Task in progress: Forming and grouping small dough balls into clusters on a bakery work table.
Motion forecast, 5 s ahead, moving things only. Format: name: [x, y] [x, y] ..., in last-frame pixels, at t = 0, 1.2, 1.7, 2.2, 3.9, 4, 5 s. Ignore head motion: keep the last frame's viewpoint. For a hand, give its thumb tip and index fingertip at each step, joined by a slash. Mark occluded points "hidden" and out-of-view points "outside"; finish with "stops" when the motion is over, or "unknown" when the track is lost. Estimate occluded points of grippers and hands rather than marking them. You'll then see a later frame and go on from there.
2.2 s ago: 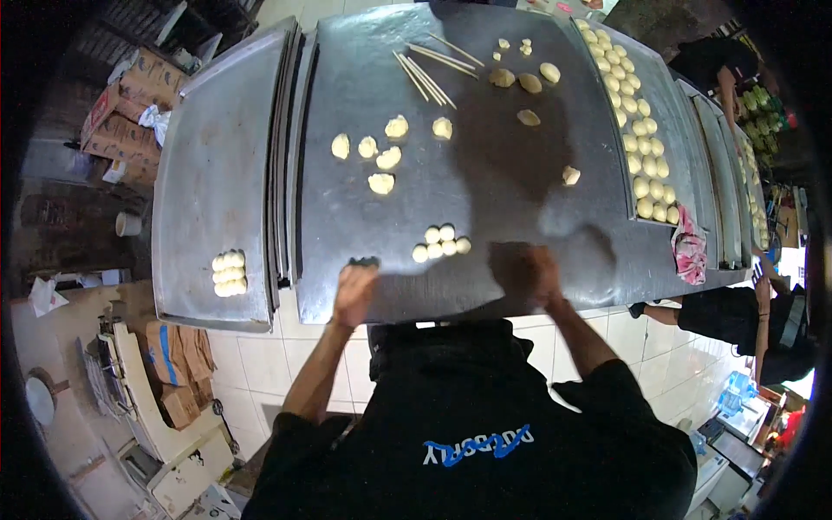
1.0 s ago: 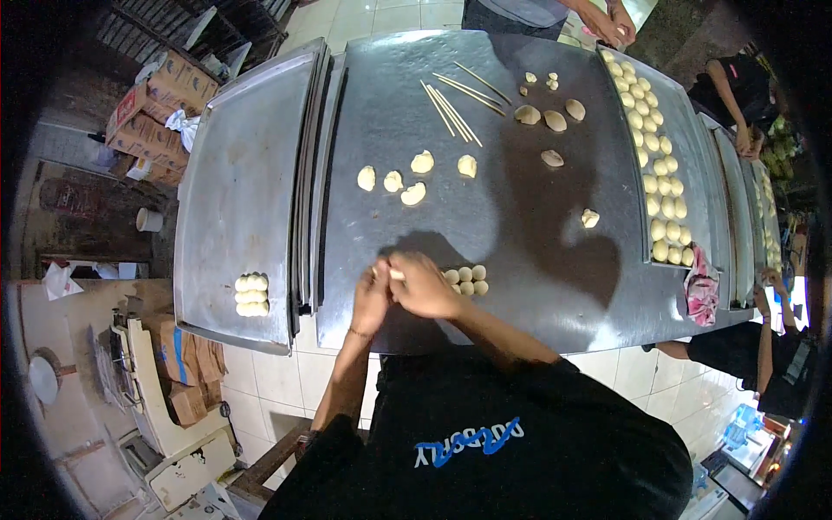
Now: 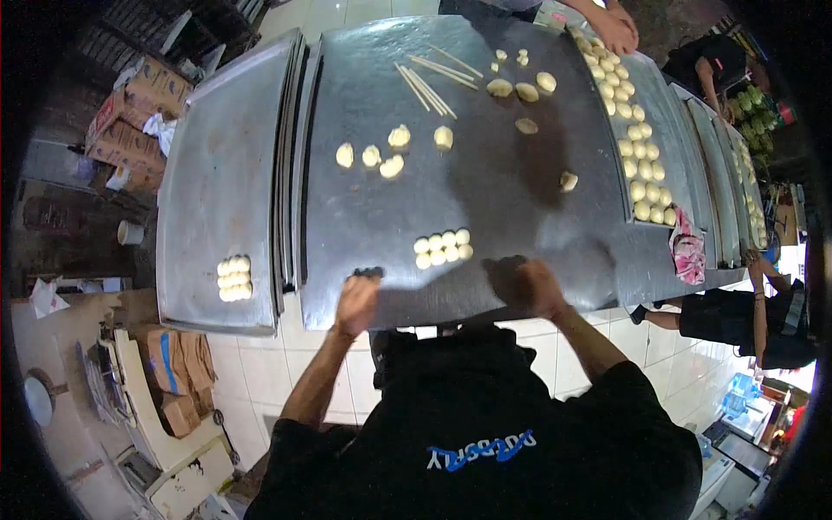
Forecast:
pale dough piece: [443, 136] [443, 136] [438, 286] [442, 309] hidden hidden hidden
left hand: [388, 268]/[394, 262] [425, 233]/[408, 199] [433, 270]/[433, 271] [372, 238]/[373, 240] [375, 235]/[365, 215] [361, 236]/[352, 219] [373, 219]/[382, 201]
right hand: [510, 260]/[511, 257] [444, 206]/[445, 183] [438, 282]/[439, 272] [463, 297]/[461, 307] [514, 217]/[517, 202] [523, 216]/[525, 201] [487, 217]/[480, 204]

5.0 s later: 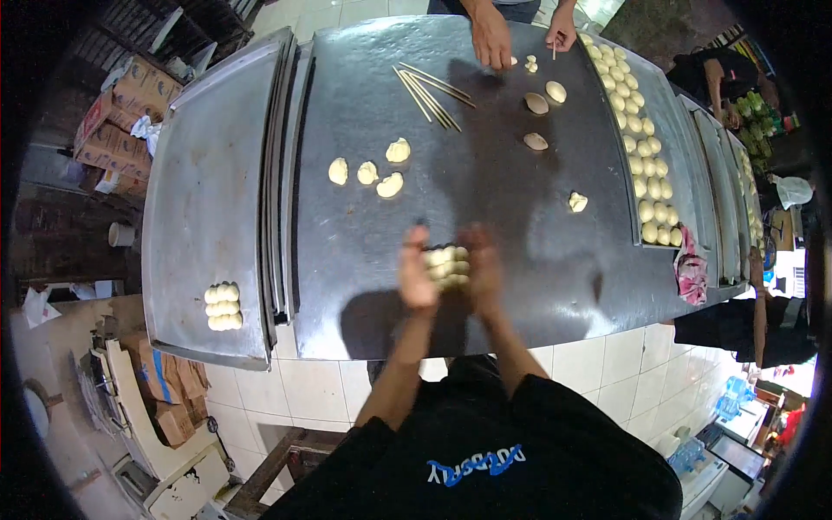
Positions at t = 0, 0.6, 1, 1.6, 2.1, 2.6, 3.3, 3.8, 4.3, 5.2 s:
cluster of dough balls: [447, 266] [389, 244] [223, 217] stops
pale dough piece: [390, 186] [390, 186] [390, 186] [394, 324] hidden hidden hidden hidden hidden hidden
pale dough piece: [398, 151] [398, 151] [398, 151] [398, 151] [398, 151] [398, 151] [398, 151] [398, 151] [401, 256] [498, 285]
left hand: [369, 244]/[379, 223] [390, 272]/[385, 226] [213, 241]/[206, 198] [382, 307]/[388, 308] [444, 234]/[440, 244] [403, 279]/[401, 266] [383, 288]/[379, 276] [438, 285]/[436, 249] [390, 269]/[397, 268] [403, 282]/[382, 278]
right hand: [494, 245]/[485, 228] [379, 278]/[374, 228] [261, 230]/[260, 176] [381, 325]/[396, 309] [466, 275]/[473, 283] [502, 274]/[503, 262] [510, 284]/[513, 271] [448, 279]/[448, 254] [402, 262]/[405, 249] [501, 295]/[502, 283]

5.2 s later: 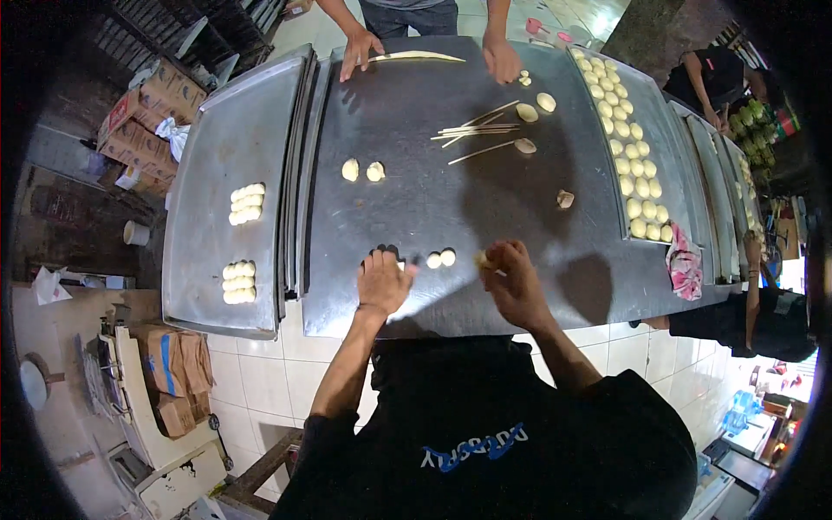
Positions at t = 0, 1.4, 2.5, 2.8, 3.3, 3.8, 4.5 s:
pale dough piece: [484, 260] [430, 278] [449, 278] hidden hidden hidden hidden
small dough scrap: hidden [382, 254] [382, 254] [382, 254] [381, 262] [357, 212] [357, 212]
small dough piece: hidden [335, 275] [367, 295] [367, 295] [367, 295] [384, 309] hidden
left hand: [403, 266]/[385, 265] [318, 260]/[333, 259] [414, 285]/[423, 276] [396, 284]/[407, 295] [293, 332]/[305, 329] [328, 312]/[333, 315] [384, 270]/[389, 261]
right hand: [488, 272]/[488, 261] [420, 287]/[421, 283] [446, 290]/[446, 277] [416, 301]/[419, 295] [378, 245]/[381, 248] [399, 310]/[400, 301] [502, 259]/[502, 254]

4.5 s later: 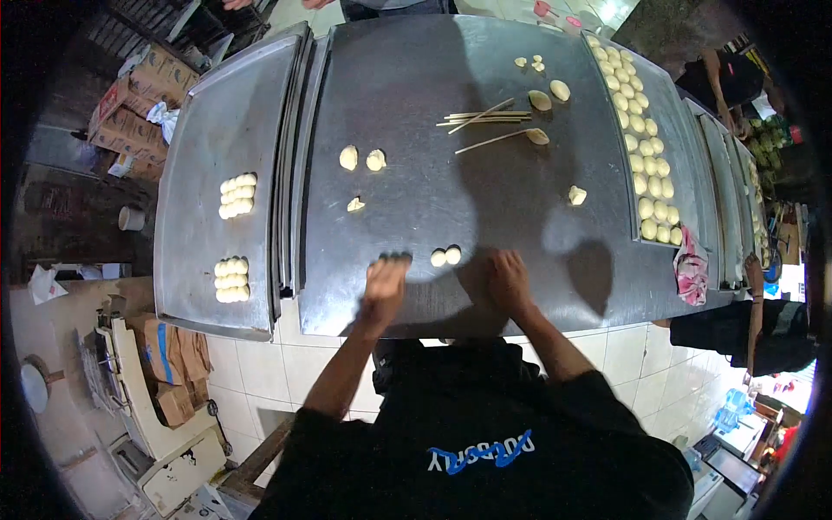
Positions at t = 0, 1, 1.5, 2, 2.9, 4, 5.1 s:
pale dough piece: [577, 195] [577, 195] [455, 296] [437, 319] hidden hidden hidden
flat oval dough piece: [537, 136] [537, 136] [537, 136] [537, 136] [537, 136] [516, 162] hidden
left hand: [385, 265]/[390, 255] [424, 271]/[414, 233] [456, 277]/[460, 278] [376, 245]/[377, 242] [366, 256]/[369, 250] [419, 228]/[415, 213] [376, 273]/[370, 256]
right hand: [509, 256]/[509, 251] [520, 220]/[529, 196] [461, 298]/[461, 284] [487, 286]/[481, 288] [528, 260]/[532, 258] [507, 175]/[516, 165] [531, 269]/[537, 260]

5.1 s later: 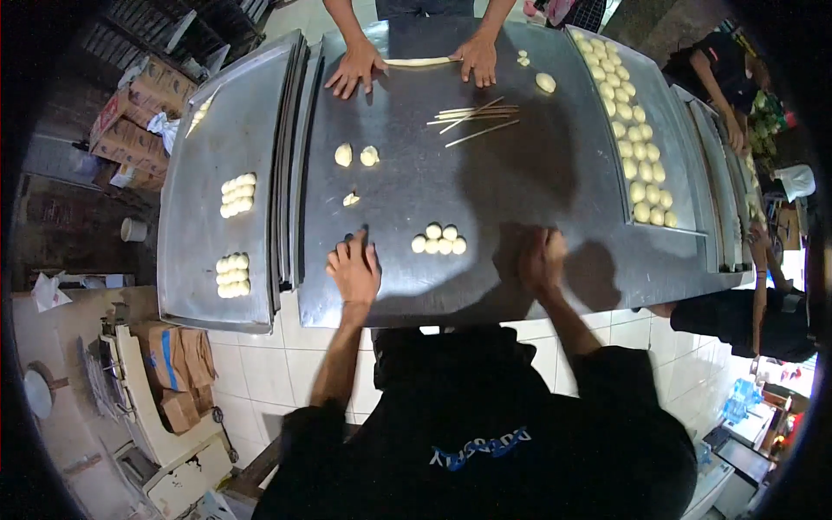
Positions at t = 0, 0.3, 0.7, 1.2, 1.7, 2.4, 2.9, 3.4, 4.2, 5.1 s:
pale dough piece: [369, 156] [369, 156] [369, 156] [369, 156] [369, 156] [369, 156] [369, 156] [369, 156] [414, 275] [402, 286]
small dough ball: hidden hidden hidden hidden hidden [382, 229] [397, 219] [423, 236] stops
small dough ball: hidden hidden hidden hidden hidden [499, 233] [472, 221] [454, 233] stops
left hand: [373, 266]/[366, 249] [368, 259]/[372, 251] [374, 250]/[378, 242] [372, 243]/[368, 227] [428, 232]/[433, 225] [432, 239]/[431, 231] [397, 229]/[401, 217] [426, 241]/[429, 227] [410, 265]/[415, 264] [369, 263]/[406, 290]
right hand: [526, 257]/[531, 248] [510, 258]/[511, 248] [510, 252]/[514, 245] [507, 240]/[511, 227] [446, 229]/[446, 225] [450, 238]/[447, 232] [473, 226]/[474, 225] [452, 237]/[452, 228] [412, 277]/[409, 258] [396, 282]/[394, 267]

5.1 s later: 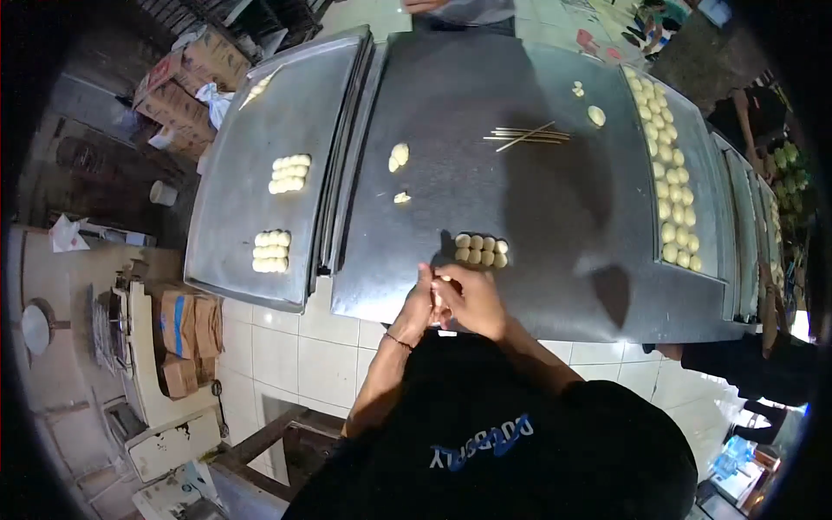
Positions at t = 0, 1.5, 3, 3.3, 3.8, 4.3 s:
pale dough piece: [399, 156] [399, 156] [474, 239] [450, 259] [416, 261] [488, 248]
left hand: [415, 261]/[445, 293] [420, 246]/[426, 243] [460, 223]/[464, 218] [439, 239]/[438, 252] [410, 258]/[417, 256] [483, 245]/[486, 253]
right hand: [438, 284]/[438, 269] [543, 266]/[542, 262] [482, 246]/[483, 230] [458, 263]/[460, 252] [453, 213]/[450, 195] [485, 252]/[489, 261]

